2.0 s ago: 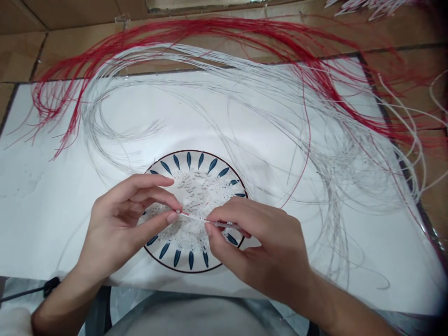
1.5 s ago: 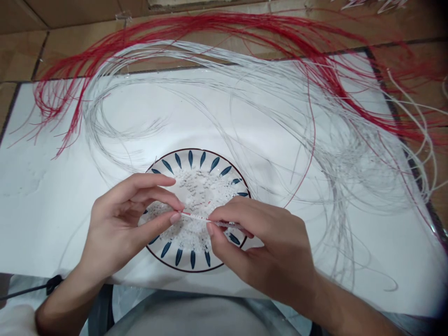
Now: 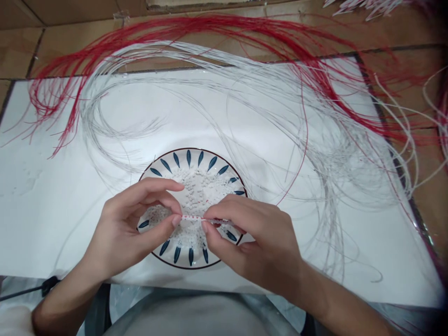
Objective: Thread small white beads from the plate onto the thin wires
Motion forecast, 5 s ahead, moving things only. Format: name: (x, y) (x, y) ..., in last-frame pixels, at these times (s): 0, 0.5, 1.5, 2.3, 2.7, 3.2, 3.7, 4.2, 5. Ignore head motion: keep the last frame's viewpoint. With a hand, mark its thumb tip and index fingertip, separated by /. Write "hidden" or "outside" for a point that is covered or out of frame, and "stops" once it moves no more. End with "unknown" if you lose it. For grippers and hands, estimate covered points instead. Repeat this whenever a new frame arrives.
thin red wire strand with white beads: (195, 218) (193, 220) (193, 222) (186, 225) (186, 224) (186, 221) (189, 224) (187, 216) (187, 224)
left hand: (179, 213)/(182, 189) (175, 215)/(184, 190) (177, 218)/(186, 192) (181, 225)/(191, 195) (181, 224)/(191, 195) (177, 222)/(186, 192) (180, 220)/(188, 194) (175, 211)/(176, 187) (182, 220)/(185, 195)
right hand: (209, 219)/(204, 226) (207, 221)/(202, 225) (198, 226)/(193, 218) (194, 227)/(189, 227) (195, 228)/(190, 227) (195, 227)/(192, 226) (194, 229)/(192, 225) (200, 223)/(195, 219) (195, 230)/(190, 227)

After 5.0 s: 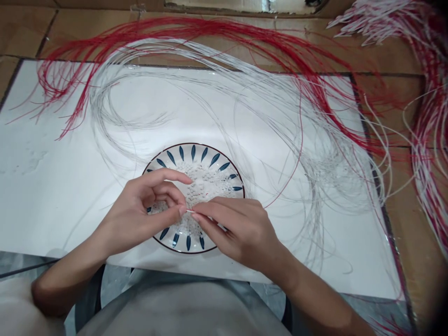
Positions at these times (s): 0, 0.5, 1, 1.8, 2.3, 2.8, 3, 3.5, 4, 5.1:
thin red wire strand with white beads: (190, 211) (190, 210) (189, 208) (190, 211) (190, 212) (189, 212) (189, 208) (191, 215) (189, 216) (221, 236)
left hand: (186, 206)/(190, 184) (187, 212)/(192, 182) (185, 208)/(191, 184) (186, 210)/(192, 190) (184, 207)/(189, 190) (184, 205)/(186, 190) (181, 202)/(182, 187) (186, 209)/(189, 192) (187, 202)/(195, 200) (232, 244)/(239, 234)
right hand: (197, 216)/(192, 214) (199, 214)/(193, 213) (198, 214)/(193, 212) (198, 217)/(196, 214) (198, 219)/(197, 213) (198, 217)/(195, 216) (200, 214)/(198, 214) (194, 223)/(195, 217) (199, 219)/(196, 218) (220, 243)/(219, 235)

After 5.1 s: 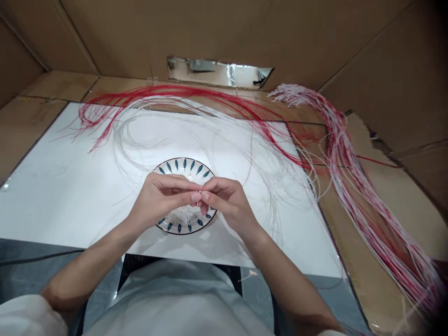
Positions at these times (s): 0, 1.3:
thin red wire strand with white beads: (199, 195) (231, 12)
right hand: (199, 198)/(199, 199) (263, 86)/(252, 89)

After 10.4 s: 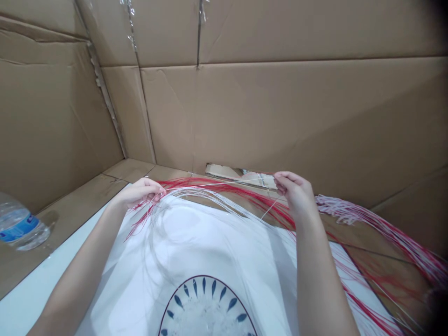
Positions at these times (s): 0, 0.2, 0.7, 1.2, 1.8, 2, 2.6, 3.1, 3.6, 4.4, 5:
thin white wire: (234, 183) (237, 184) (240, 186) (240, 186) (212, 201) (199, 220) (231, 309) outside outside outside outside
thin red wire: hidden hidden hidden hidden hidden hidden (233, 310) outside outside outside outside
left hand: (164, 193)/(163, 197) (164, 196)/(165, 197) (160, 196)/(164, 193) (161, 196)/(164, 193) (171, 202)/(175, 195) (184, 218)/(191, 197) (225, 315)/(236, 275) outside/(229, 334) outside outside outside
right hand: (275, 178)/(275, 178) (282, 180)/(281, 180) (291, 179)/(291, 180) (296, 180)/(297, 181) (282, 172)/(280, 169) (215, 196)/(211, 204) (239, 307)/(234, 317) outside outside outside outside

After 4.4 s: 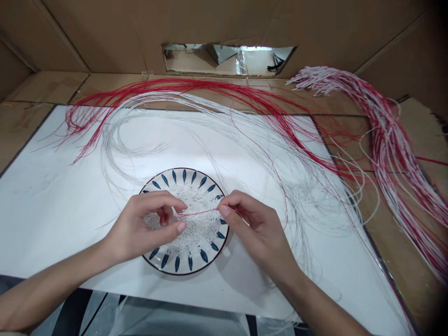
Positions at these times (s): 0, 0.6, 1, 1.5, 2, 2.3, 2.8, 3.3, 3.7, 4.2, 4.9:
thin white wire: (203, 212) (197, 220) (196, 231) (204, 221) (201, 225) (200, 226) (197, 230) stops
thin red wire: (202, 212) (197, 217) (195, 230) (201, 220) (199, 224) (198, 226) (196, 230) stops
left hand: (183, 221)/(186, 213) (187, 221)/(188, 232) (192, 231)/(193, 238) (195, 239)/(198, 237) (187, 229)/(188, 226) (187, 231)/(188, 223) (191, 234)/(189, 225) (190, 234)/(189, 225) (191, 234)/(188, 226) (192, 236)/(189, 227) (187, 242)/(197, 223)
right hand: (222, 207)/(220, 215) (211, 220)/(198, 215) (203, 232)/(194, 234) (213, 219)/(207, 225) (211, 222)/(206, 227) (211, 224)/(208, 231) (205, 226)/(202, 233) (207, 227)/(201, 233) (206, 229)/(198, 236) stops

